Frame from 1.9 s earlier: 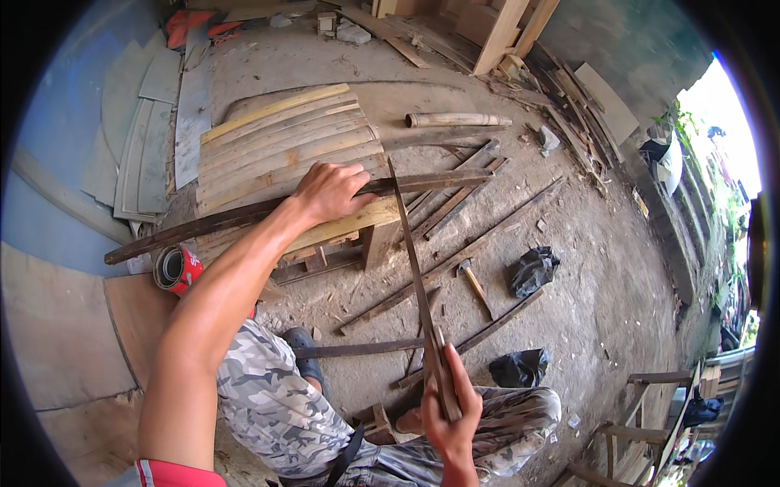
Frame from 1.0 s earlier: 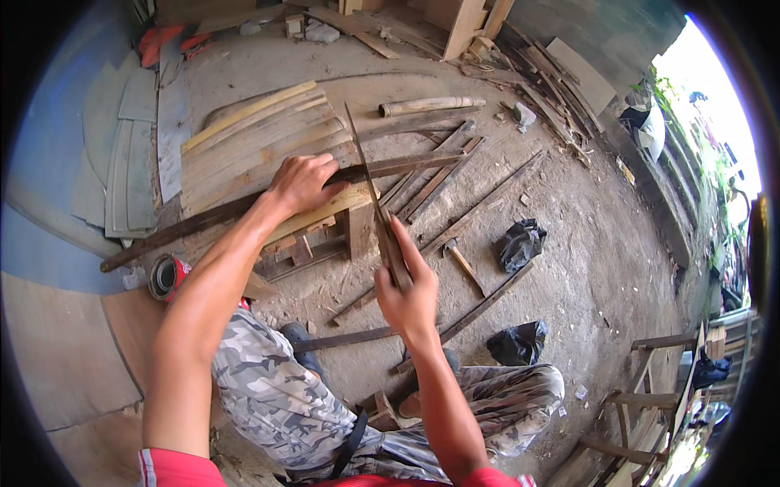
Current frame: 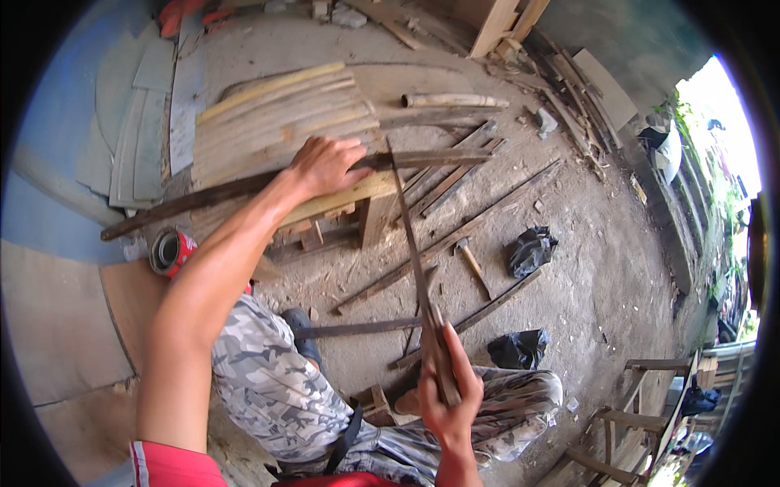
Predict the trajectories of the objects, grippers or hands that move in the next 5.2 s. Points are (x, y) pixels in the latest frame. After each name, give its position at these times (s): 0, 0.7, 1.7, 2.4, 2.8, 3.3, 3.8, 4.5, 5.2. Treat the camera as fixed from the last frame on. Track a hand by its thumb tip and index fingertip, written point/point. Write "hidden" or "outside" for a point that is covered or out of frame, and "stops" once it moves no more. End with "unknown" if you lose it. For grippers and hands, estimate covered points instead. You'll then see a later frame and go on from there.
hand saw: (422, 286) (409, 202) (418, 286) (410, 226) (410, 285) (405, 267) (405, 219) (413, 263) (451, 322)
long dark wooden strip: (288, 178) (290, 180) (292, 179) (291, 181) (289, 182) (286, 182) (290, 180) (286, 175) (274, 159)
left hand: (377, 175)/(347, 163) (379, 177)/(352, 163) (375, 180)/(354, 164) (372, 177)/(360, 159) (373, 178)/(361, 156) (370, 176)/(357, 159) (373, 176)/(354, 164) (365, 165)/(352, 145) (359, 164)/(350, 120)
right hand: (430, 373)/(449, 323) (413, 259)/(431, 209) (422, 366)/(441, 321) (413, 295)/(432, 245) (412, 374)/(432, 332) (409, 357)/(427, 317) (407, 294)/(430, 246) (417, 358)/(438, 308) (442, 390)/(460, 360)

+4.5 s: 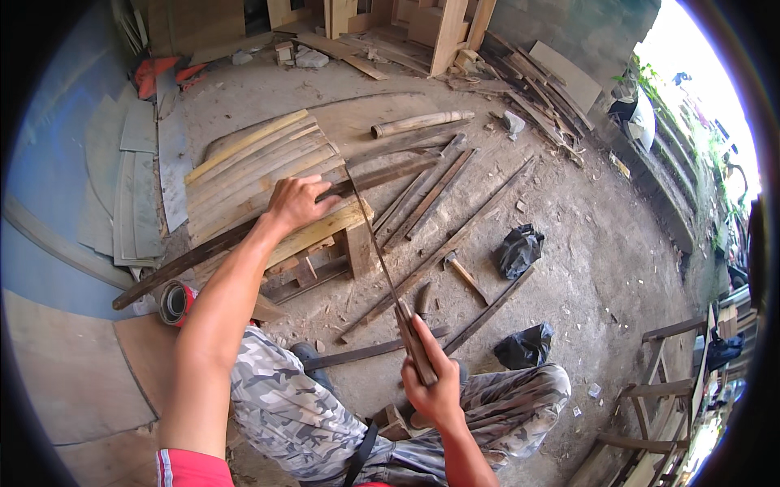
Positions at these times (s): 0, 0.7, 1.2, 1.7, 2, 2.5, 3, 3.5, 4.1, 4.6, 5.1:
hand saw: (389, 280) (443, 330) (440, 333) (443, 329) (443, 331) (445, 338) (457, 337) (456, 336) (467, 346) stops
long dark wooden strip: (275, 220) (264, 208) stops
short dark wooden strip: (372, 352) (372, 352) (372, 352) (372, 352) (372, 352) (384, 345) (428, 330) (457, 313) (471, 315) stops
left hand: (339, 201)/(325, 185) (333, 201)/(319, 163) (439, 277)/(437, 244) (415, 253)/(396, 213) (420, 282)/(421, 259) (352, 365)/(340, 342) (415, 347)/(407, 333) (404, 357)/(396, 336) (407, 378)/(399, 360) (427, 372)/(423, 347) (433, 370)/(430, 338)
right hand: (408, 365)/(418, 317) (446, 396)/(459, 365) (444, 395)/(453, 364) (447, 389)/(460, 360) (447, 391)/(456, 362) (449, 392)/(462, 364) (452, 395)/(468, 368) (452, 390)/(469, 364) (462, 400)/(479, 376) (459, 405)/(476, 383) (459, 403)/(476, 383)

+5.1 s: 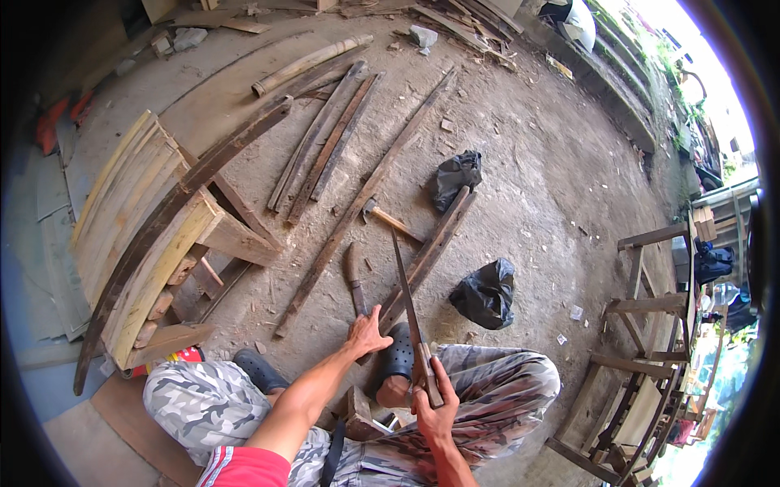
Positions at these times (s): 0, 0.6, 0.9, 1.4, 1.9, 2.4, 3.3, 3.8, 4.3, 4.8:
hand saw: (413, 324) (410, 316) (409, 317) (407, 314) (395, 309) (374, 298) (358, 290) (352, 289) (332, 287) (305, 286)
long dark wooden strip: (165, 209) (165, 209) (165, 209) (165, 209) (165, 209) (165, 209) (170, 223) (181, 216) stops
short dark wooden strip: (418, 268) (386, 273) (349, 229) (346, 214) (323, 215) (310, 224) stops
short dark wooden strip: (425, 270) (393, 279) (362, 237) (353, 219) (331, 221) (318, 229) stops
left hand: (387, 340)/(375, 303) (349, 359)/(336, 321) (333, 315)/(317, 274) (320, 289)/(304, 248) (296, 297)/(288, 273) (296, 277)/(294, 275) (194, 162)/(186, 177) (211, 197)/(196, 180) (209, 195)/(196, 176) (212, 195)/(203, 174)
right hand: (416, 390)/(431, 360) (419, 387)/(435, 357) (418, 383)/(433, 351) (414, 384)/(429, 353) (407, 382)/(418, 350) (385, 377)/(402, 340) (379, 377)/(393, 342) (377, 377)/(388, 343) (370, 382)/(383, 335) (353, 388)/(361, 339)

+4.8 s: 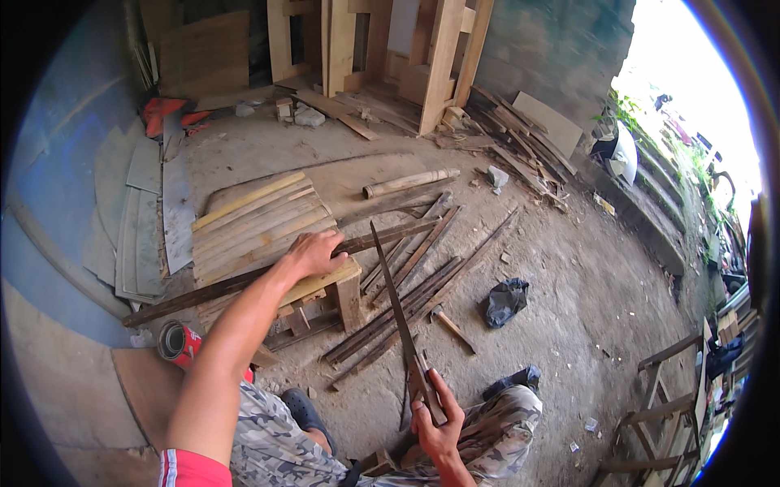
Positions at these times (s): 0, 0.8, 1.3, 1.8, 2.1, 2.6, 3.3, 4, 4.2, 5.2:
hand saw: (405, 331) (399, 338) (387, 304) (397, 335) (372, 257) (398, 334) (389, 305) (381, 286) (363, 253) (390, 314)
right hand: (414, 407)/(430, 374) (420, 407)/(432, 372) (403, 359)/(410, 324) (418, 398)/(426, 363) (387, 310)/(392, 273) (419, 394)/(422, 358) (407, 364)/(412, 325) (398, 345)/(404, 308) (376, 303)/(382, 267) (407, 371)/(411, 332)

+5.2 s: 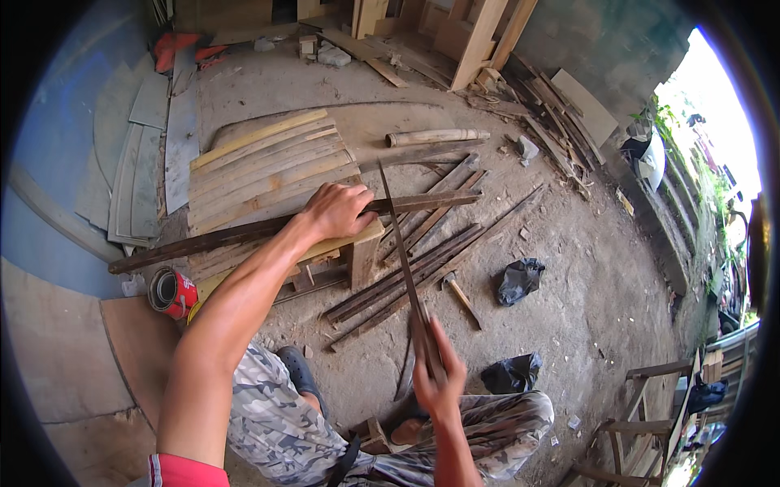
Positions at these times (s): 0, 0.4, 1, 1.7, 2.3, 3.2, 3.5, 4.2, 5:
hand saw: (411, 286) (405, 277) (400, 271) (415, 312) (401, 273) (407, 292) (392, 245) (398, 276) (413, 323)
right hand: (421, 352)/(433, 310) (417, 348)/(430, 304) (409, 335)/(423, 290) (427, 391)/(441, 345) (407, 341)/(422, 297) (414, 362)/(428, 316) (394, 310)/(414, 264) (399, 342)/(416, 298) (421, 395)/(435, 356)

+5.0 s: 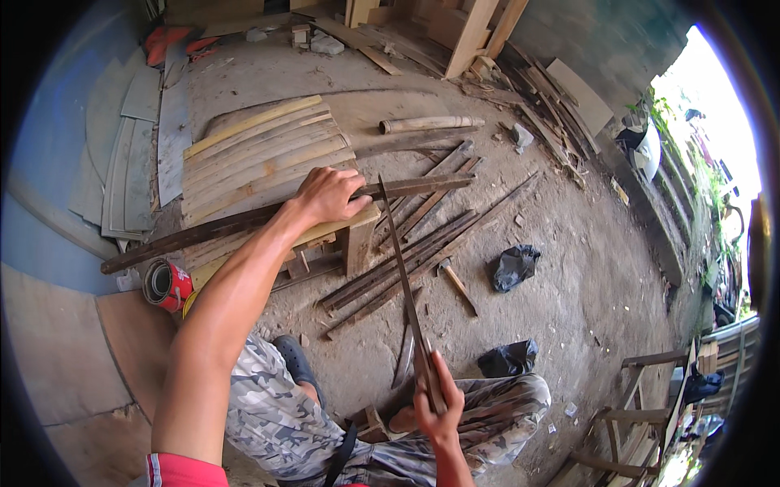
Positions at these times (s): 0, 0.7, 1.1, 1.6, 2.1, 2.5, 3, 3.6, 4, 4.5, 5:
hand saw: (411, 307) (411, 308) (400, 274) (394, 234) (388, 200) (388, 217) (398, 266) (396, 243) (406, 250) (424, 309) (412, 300)
left hand: (360, 201)/(351, 189) (360, 198)/(348, 186) (359, 197)/(347, 185) (370, 226)/(358, 209) (367, 198)/(351, 186) (361, 203)/(345, 190) (360, 201)/(349, 187) (358, 199)/(349, 187) (368, 202)/(348, 190) (367, 196)/(350, 187) (360, 197)/(347, 185)
right hand: (420, 381)/(434, 340) (421, 386)/(437, 345) (403, 346)/(420, 300) (390, 295)/(408, 248) (398, 255)/(409, 214) (391, 273)/(405, 226) (403, 339)/(420, 293) (404, 299)/(418, 251) (416, 309)/(427, 261) (441, 381)/(454, 331) (424, 365)/(436, 313)

